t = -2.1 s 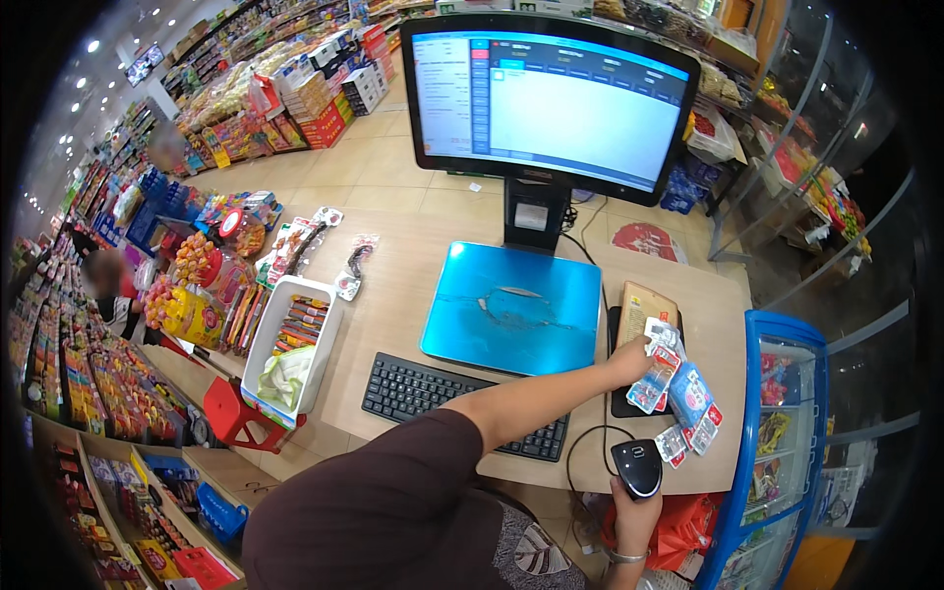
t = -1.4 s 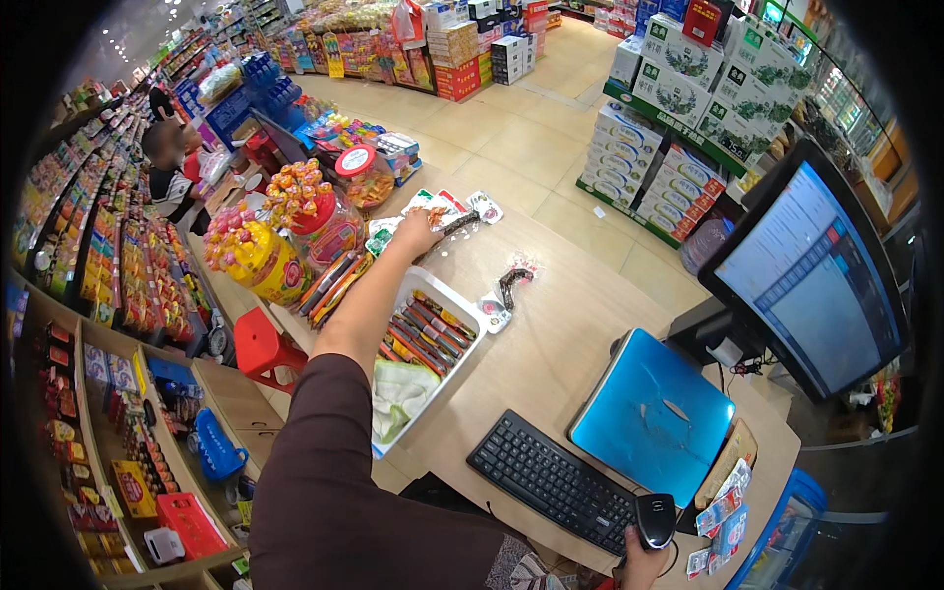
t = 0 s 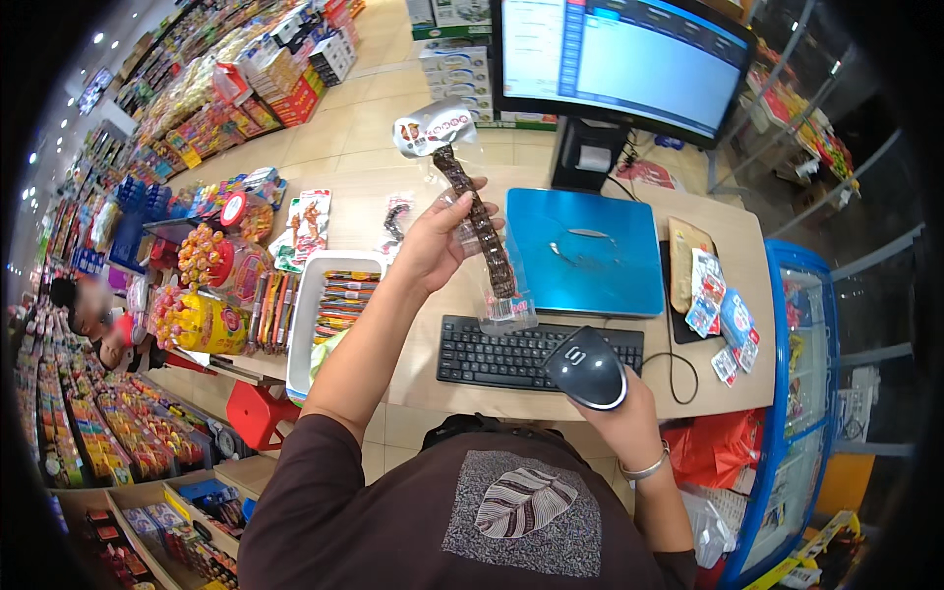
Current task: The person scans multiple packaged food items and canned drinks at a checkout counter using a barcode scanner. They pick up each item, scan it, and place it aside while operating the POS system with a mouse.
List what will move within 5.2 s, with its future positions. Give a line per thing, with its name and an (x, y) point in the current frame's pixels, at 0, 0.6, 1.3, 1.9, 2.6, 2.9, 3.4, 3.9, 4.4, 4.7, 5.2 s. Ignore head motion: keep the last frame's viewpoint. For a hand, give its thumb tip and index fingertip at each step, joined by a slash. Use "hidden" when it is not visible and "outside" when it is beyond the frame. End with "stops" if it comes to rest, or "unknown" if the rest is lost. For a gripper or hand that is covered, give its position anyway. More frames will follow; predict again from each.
black handheld barcode scanner: (587, 369) (614, 372) (684, 335) (700, 345) (688, 348) (686, 362) (635, 367) (637, 367) (653, 381) (657, 379) (681, 333)
long dark meat stick in clear wrapper: (472, 214) (580, 234) (660, 270) (676, 252) (609, 298) (587, 267) (561, 298) (574, 309) (589, 299) (587, 293) (670, 286)
left hand: (465, 195)/(482, 186) (541, 213)/(540, 193) (591, 232)/(596, 219) (660, 338)/(661, 308) (645, 347)/(647, 333) (619, 310)/(618, 298) (601, 301)/(599, 290) (591, 293)/(594, 288) (598, 292)/(599, 283) (604, 294)/(604, 284) (644, 357)/(643, 340)
right hand: (575, 396)/(590, 370) (609, 397)/(623, 384) (656, 350)/(661, 333) (669, 356)/(682, 340) (658, 359)/(671, 344) (664, 379)/(682, 359) (631, 396)/(649, 375) (636, 398)/(653, 385) (651, 409)/(668, 399) (653, 407)/(669, 393) (662, 355)/(678, 332)

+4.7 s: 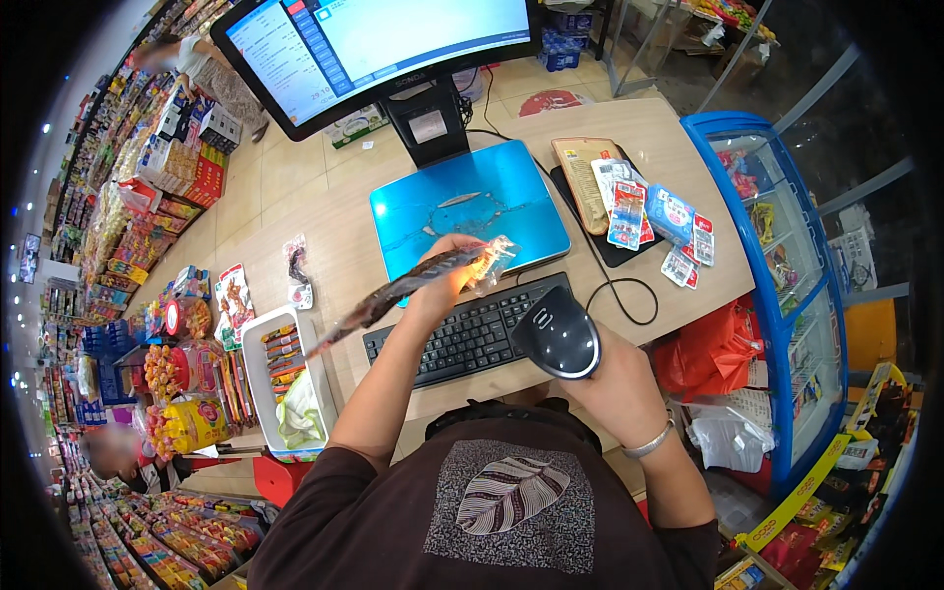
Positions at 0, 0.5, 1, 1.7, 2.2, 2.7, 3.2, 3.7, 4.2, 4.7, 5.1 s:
black handheld barcode scanner: (556, 333) (572, 270) (575, 279) (555, 256) (557, 248) (514, 350) (505, 352) (594, 372) (635, 362) (605, 326) (572, 337)
long dark meat stick in clear wrapper: (406, 286) (474, 238) (497, 248) (474, 254) (439, 231) (397, 209) (389, 208) (575, 192) (601, 198) (593, 202) (593, 202)
left hand: (482, 259)/(480, 248) (537, 312)/(535, 293) (522, 328)/(524, 316) (488, 297)/(510, 305) (481, 289)/(492, 295) (450, 261)/(462, 262) (445, 257)/(455, 257) (601, 254)/(597, 264) (630, 246)/(606, 263) (564, 235)/(560, 216) (324, 269)/(309, 271)
right hand: (561, 366)/(579, 343) (556, 303)/(569, 269) (547, 317)/(557, 291) (530, 304)/(535, 268) (531, 285)/(539, 270) (510, 378)/(534, 354) (503, 380)/(528, 361) (585, 399)/(606, 373) (624, 384)/(638, 366) (590, 352)/(598, 340) (554, 364)/(564, 349)

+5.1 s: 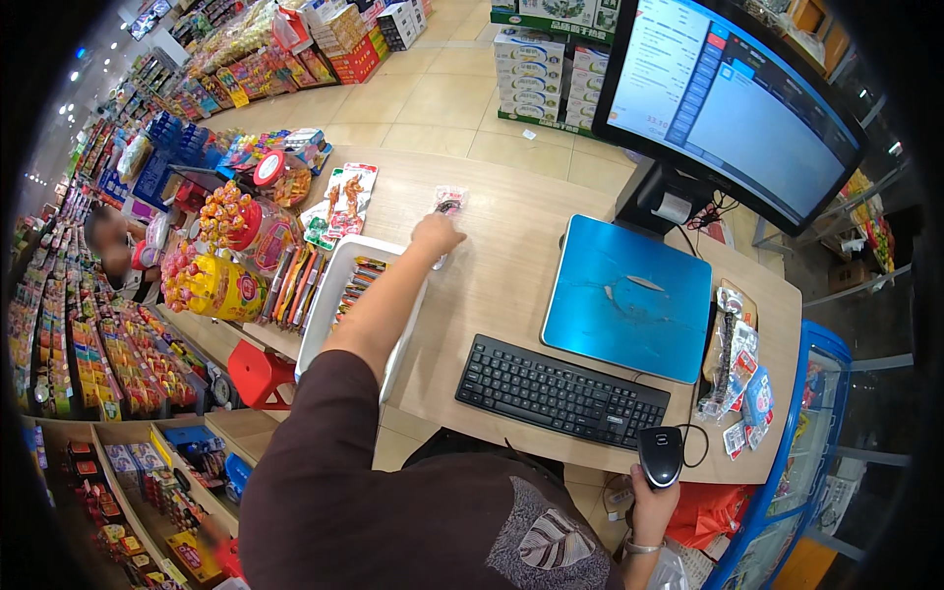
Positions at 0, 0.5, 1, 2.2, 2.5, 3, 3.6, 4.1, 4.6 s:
black handheld barcode scanner: (661, 456) (637, 449) (655, 454) (666, 459) (662, 458) (570, 475) (701, 385) (714, 404) (633, 446)
small curved dark meat snack in clear pouch: (448, 211) (461, 200) (542, 338) (633, 426) (629, 411) (636, 397) (628, 428) (634, 362) (620, 335)
left hand: (461, 238)/(441, 227) (455, 205)/(462, 191) (524, 330)/(551, 316) (592, 398)/(614, 410) (595, 384)/(615, 391) (639, 406)/(636, 368) (638, 389)/(649, 382) (627, 382)/(628, 373) (621, 351)/(618, 343)
right hand: (635, 468)/(647, 460) (615, 466)/(636, 449) (641, 481)/(665, 452) (632, 477)/(643, 462) (622, 471)/(639, 457) (576, 489)/(599, 460) (673, 398)/(675, 383) (677, 419)/(685, 408) (617, 470)/(635, 454)

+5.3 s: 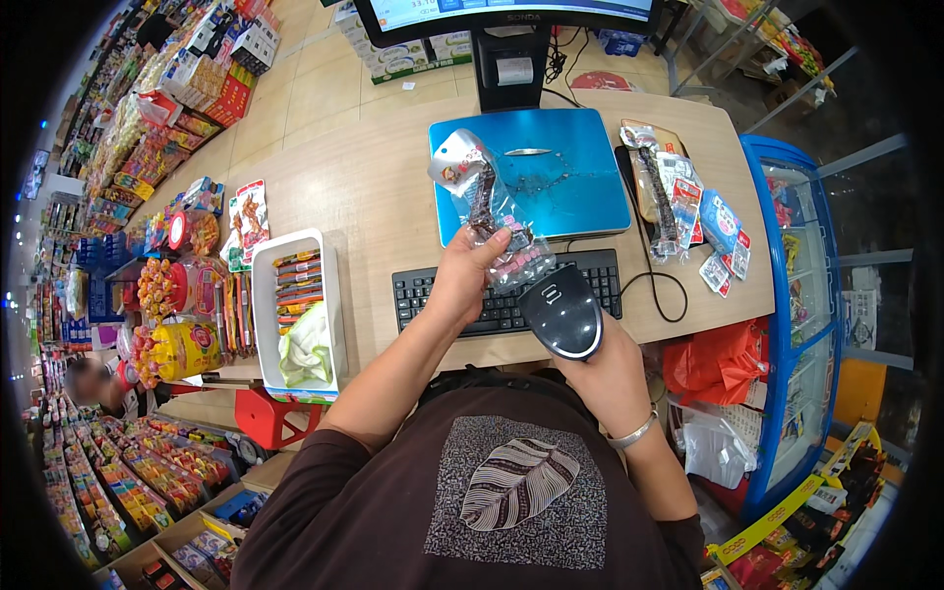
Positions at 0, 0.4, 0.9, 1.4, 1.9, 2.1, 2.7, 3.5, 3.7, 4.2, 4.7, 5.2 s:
black handheld barcode scanner: (562, 311) (561, 316) (621, 331) (692, 360) (694, 348) (700, 314) (661, 292) (582, 298) (569, 301) (573, 293) (572, 292) (534, 267)
small curved dark meat snack in clear pouch: (488, 208) (486, 207) (561, 200) (687, 190) (697, 199) stops
red-edged foil snack packet: (251, 214) (251, 214) (251, 214) (251, 214) (251, 214) (251, 214) (258, 220) (335, 169) (346, 161) (341, 169) (332, 149) (383, 234)
green-edged foil snack packet: (234, 237) (234, 237) (234, 237) (234, 237) (234, 237) (234, 237) (234, 237) (331, 192) (316, 196) (341, 195) stops
left hand: (506, 230)/(507, 221) (501, 231)/(502, 222) (577, 234)/(573, 228) (708, 215)/(700, 209) (698, 243)/(670, 244) (563, 201)/(549, 210) (267, 226)/(234, 232) (349, 185)/(334, 157) (355, 183)/(344, 145) (345, 197)/(351, 163) (320, 153)/(325, 145) (376, 207)/(392, 204)
right hand: (558, 346)/(575, 318) (556, 347)/(572, 322) (603, 359)/(620, 334) (673, 380)/(684, 367) (677, 364)/(683, 357) (679, 335)/(686, 323) (641, 313)/(646, 313) (561, 325)/(571, 318) (548, 331)/(558, 319) (557, 328)/(567, 311) (569, 321)/(579, 293) (560, 298)/(554, 257)

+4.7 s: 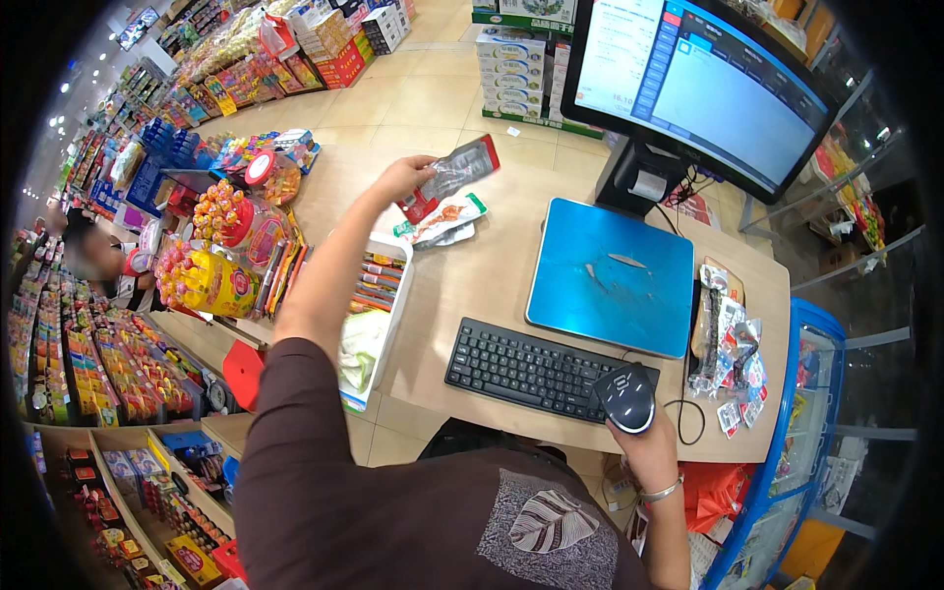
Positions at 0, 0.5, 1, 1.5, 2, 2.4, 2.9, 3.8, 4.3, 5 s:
black handheld barcode scanner: (625, 398) (616, 373) (613, 393) (583, 379) (681, 451) (695, 481) (696, 462) (619, 405) (628, 398) (642, 423)
red-edged foil snack packet: (450, 176) (504, 296) (544, 309) (590, 333) (706, 341) (753, 348) stops
green-edged foil snack packet: (443, 218) (443, 218) (443, 218) (443, 218) (443, 218) (443, 218) (443, 218) (432, 195) (486, 248) (629, 326)
left hand: (433, 172)/(439, 165) (496, 262)/(506, 263) (534, 281)/(543, 275) (581, 315)/(589, 308) (703, 329)/(705, 315) (746, 348)/(746, 330) (704, 353)/(704, 324) (415, 207)/(419, 202) (468, 244)/(474, 241) (626, 316)/(620, 312)
right hand: (614, 422)/(630, 401) (625, 405)/(636, 372) (616, 423)/(633, 395) (598, 414)/(610, 381) (672, 474)/(689, 455) (681, 495)/(698, 484) (682, 477)/(696, 464) (604, 430)/(622, 409) (629, 425)/(645, 404) (644, 450)/(664, 426)

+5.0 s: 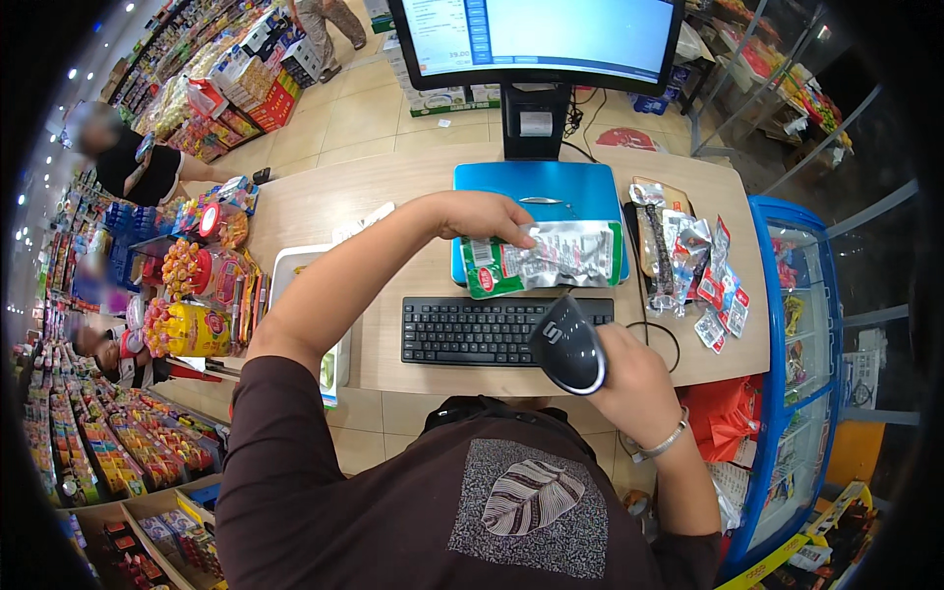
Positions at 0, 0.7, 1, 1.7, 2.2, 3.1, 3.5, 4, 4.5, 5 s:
black handheld barcode scanner: (568, 345) (665, 363) (694, 403) (665, 371) (588, 356) (614, 349) (691, 379) (689, 386) (674, 361) (632, 339)
green-edged foil snack packet: (541, 257) (677, 233) (678, 237) (670, 242) stops
white and silver foil snack packet: (364, 224) (364, 224) (364, 224) (367, 228) (422, 223) (538, 232) (705, 225) (709, 250) (697, 241) (697, 241)
left hand: (533, 247)/(534, 247) (668, 233)/(671, 234) (681, 255)/(669, 243) (372, 243)/(369, 221) (422, 241)/(435, 227) (533, 262)/(562, 261) (709, 256)/(733, 263) (691, 289)/(715, 267) (663, 289)/(689, 259) (369, 191)/(337, 154)
right hand: (581, 375)/(592, 343) (661, 391)/(680, 363) (680, 420)/(696, 403) (650, 392)/(664, 373) (571, 387)/(588, 361) (598, 387)/(609, 358) (670, 404)/(675, 391) (674, 403)/(678, 396) (657, 383)/(661, 380) (609, 368)/(615, 360)

